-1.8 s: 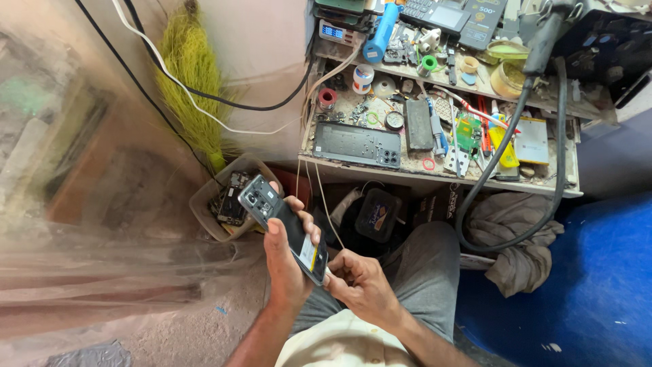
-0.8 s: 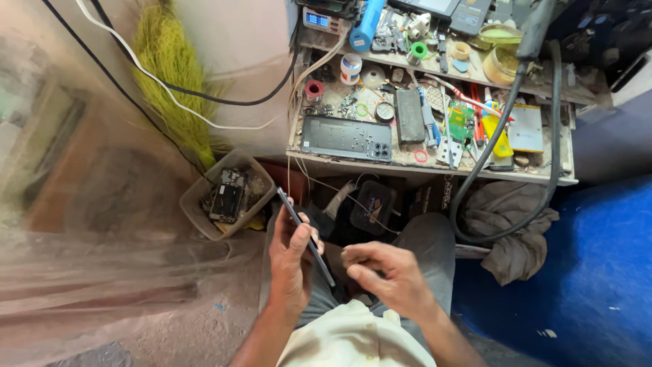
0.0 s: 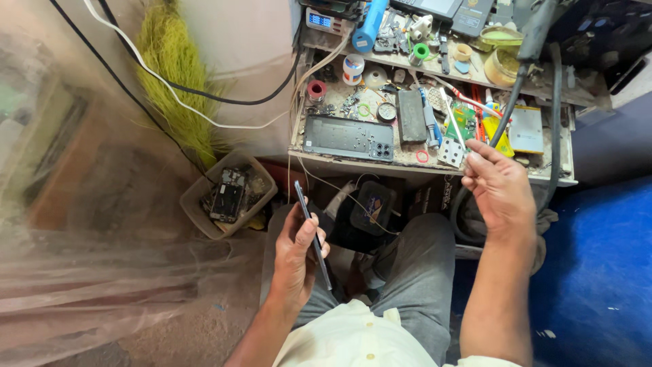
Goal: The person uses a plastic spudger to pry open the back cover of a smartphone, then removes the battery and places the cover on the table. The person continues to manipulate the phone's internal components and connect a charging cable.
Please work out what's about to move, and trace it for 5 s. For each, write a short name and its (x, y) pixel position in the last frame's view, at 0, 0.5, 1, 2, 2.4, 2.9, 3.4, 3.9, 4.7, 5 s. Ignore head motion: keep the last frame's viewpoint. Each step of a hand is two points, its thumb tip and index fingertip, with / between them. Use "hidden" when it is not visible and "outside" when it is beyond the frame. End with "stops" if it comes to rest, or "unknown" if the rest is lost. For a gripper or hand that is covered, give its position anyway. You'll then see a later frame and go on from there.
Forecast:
dark smartphone without back cover: (313, 236) (356, 258) (393, 260) (389, 259) (389, 261) (388, 260) (387, 258) (388, 259) (389, 261) (390, 265)
thin metal spudger: (456, 131) (457, 219) (462, 315) (455, 310) (460, 273) (452, 263) (447, 258) (443, 290) (460, 283) (465, 270)
left hand: (311, 223)/(310, 201) (358, 253)/(353, 229) (412, 261)/(379, 232) (408, 264)/(369, 233) (405, 268)/(370, 234) (404, 268)/(370, 233) (403, 267)/(367, 233) (403, 268)/(371, 231) (404, 270)/(374, 231) (402, 280)/(377, 234)
right hand: (471, 156)/(468, 144) (438, 254)/(433, 248) (427, 306)/(421, 304) (420, 298)/(418, 299) (427, 266)/(424, 264) (420, 255)/(417, 256) (416, 252)/(415, 253) (443, 320)/(440, 302) (425, 280)/(420, 279) (432, 262)/(429, 257)

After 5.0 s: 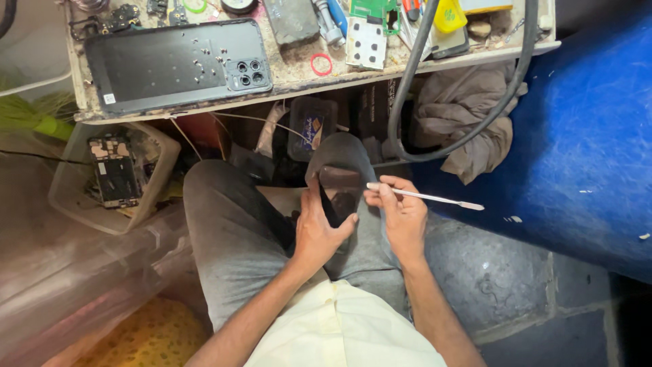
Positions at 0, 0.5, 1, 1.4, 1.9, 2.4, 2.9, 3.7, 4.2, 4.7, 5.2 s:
dark smartphone without back cover: (337, 206) (338, 209) (338, 209) (339, 209) (340, 210) (334, 225) (333, 203) (333, 201) (323, 198) stops
thin metal spudger: (425, 197) (425, 184) (424, 187) (415, 176) (409, 172) (420, 216) (411, 241) (404, 238) (417, 255) (413, 249) (406, 247)
left hand: (355, 218)/(312, 172) (350, 229)/(316, 176) (348, 230)/(316, 175) (347, 231)/(319, 175) (347, 231)/(321, 176) (350, 226)/(315, 185) (348, 203)/(306, 173) (345, 200)/(306, 170) (344, 193)/(297, 175) (348, 193)/(292, 174) (351, 193)/(289, 175)
right hand: (385, 188)/(382, 180) (385, 184)/(383, 181) (379, 185)/(377, 185) (376, 181)/(375, 184) (373, 181)/(373, 185) (381, 218)/(379, 214) (370, 234)/(368, 231) (366, 230)/(364, 229) (374, 242)/(371, 237) (371, 235)/(370, 233) (370, 232)/(367, 232)

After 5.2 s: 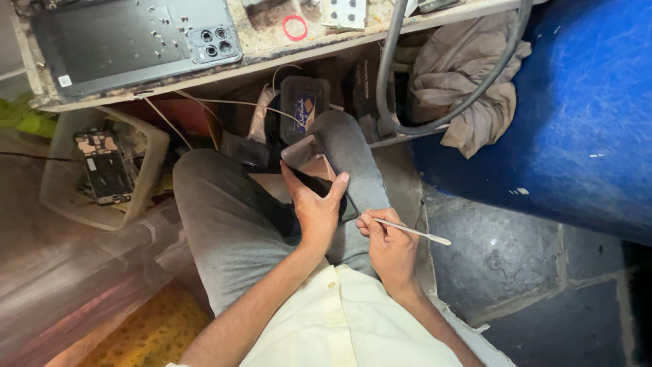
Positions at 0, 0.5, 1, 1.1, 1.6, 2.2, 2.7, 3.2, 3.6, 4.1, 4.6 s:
dark smartphone without back cover: (320, 179) (321, 180) (324, 180) (323, 179) (325, 180) (329, 180) (326, 185) (327, 187) stops
thin metal spudger: (405, 228) (401, 224) (399, 221) (398, 221) (401, 219) (403, 221) (380, 232) (401, 214) (401, 208) (385, 223) (372, 220)
left hand: (346, 176)/(282, 160) (349, 178)/(284, 161) (352, 181)/(287, 156) (352, 181)/(287, 156) (353, 182)/(290, 155) (352, 183)/(294, 155) (342, 181)/(297, 156) (353, 199)/(294, 157) (353, 199)/(293, 157) (353, 200)/(297, 157) (354, 202)/(299, 159)
right hand: (367, 215)/(365, 215) (365, 215)/(364, 215) (363, 214)/(362, 215) (363, 214)/(361, 214) (364, 214)/(362, 214) (362, 210)/(362, 208) (347, 208)/(352, 204) (358, 198)/(359, 192) (357, 196)/(359, 192) (349, 195)/(354, 190) (347, 189)/(347, 185)

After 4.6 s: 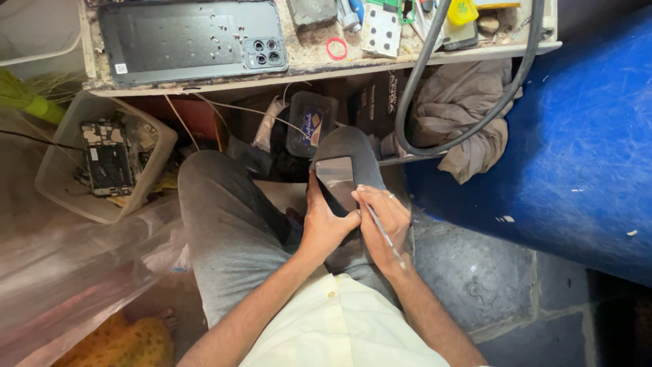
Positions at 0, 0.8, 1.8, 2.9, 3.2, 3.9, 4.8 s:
thin metal spudger: (381, 227) (371, 229) (389, 215) (401, 141) (425, 180) (411, 203) (426, 199)
left hand: (360, 211)/(310, 166) (362, 211)/(310, 167) (363, 212)/(309, 169) (356, 218)/(312, 162) (345, 222)/(323, 156) (344, 222)/(328, 159) (340, 237)/(346, 179)
right hand: (358, 197)/(360, 193) (361, 196)/(357, 187) (359, 183)/(366, 181) (363, 161)/(363, 159) (374, 177)/(375, 173) (363, 182)/(369, 176) (378, 195)/(380, 192)

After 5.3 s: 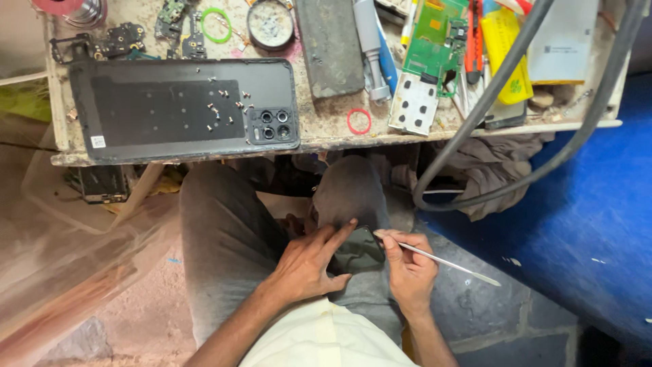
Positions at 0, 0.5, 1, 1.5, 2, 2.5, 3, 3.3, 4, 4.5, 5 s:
dark smartphone without back cover: (348, 253) (345, 251) (344, 253) (340, 255) (342, 254) (343, 252) (343, 257) (342, 260) (343, 271) (348, 277) (349, 275)
thin metal spudger: (437, 259) (421, 268) (441, 265) (425, 284) (441, 276) (419, 292) (411, 279) (414, 272) (441, 254) (448, 248) (437, 250)
left hand: (347, 281)/(353, 219) (345, 282)/(351, 218) (344, 286)/(346, 218) (343, 287)/(344, 219) (342, 288)/(343, 217) (343, 286)/(343, 217) (344, 283)/(344, 219) (346, 289)/(350, 228) (342, 295)/(358, 246) (343, 295)/(372, 245) (341, 288)/(374, 241)
right hand: (388, 241)/(390, 236) (377, 236)/(382, 234) (390, 250)/(393, 244) (378, 252)/(385, 250) (388, 257)/(390, 252) (377, 254)/(383, 252) (372, 241)/(376, 239) (366, 236)/(370, 234) (396, 252)/(392, 250) (396, 261)/(395, 258) (389, 259)/(386, 257)

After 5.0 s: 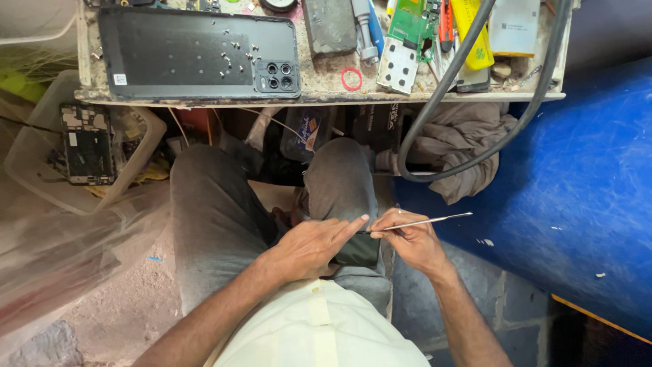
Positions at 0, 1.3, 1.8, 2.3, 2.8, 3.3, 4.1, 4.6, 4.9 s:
thin metal spudger: (421, 222) (401, 242) (392, 234) (398, 259) (398, 259) (396, 265) (380, 269) (373, 237) (383, 223)
left hand: (332, 264)/(363, 213) (328, 223)/(329, 229) (315, 210)/(322, 208) (325, 202)/(326, 207) (326, 203)/(327, 209) (326, 202)/(328, 208) (325, 202)/(328, 213) (329, 209)/(332, 218) (330, 208)/(333, 218)
right hand: (377, 233)/(375, 231) (356, 240)/(360, 237) (347, 235)/(350, 230) (355, 235)/(364, 234) (356, 238)/(361, 238) (354, 240)/(361, 239) (347, 241)/(353, 238) (337, 217)/(345, 214) (340, 212)/(346, 209)

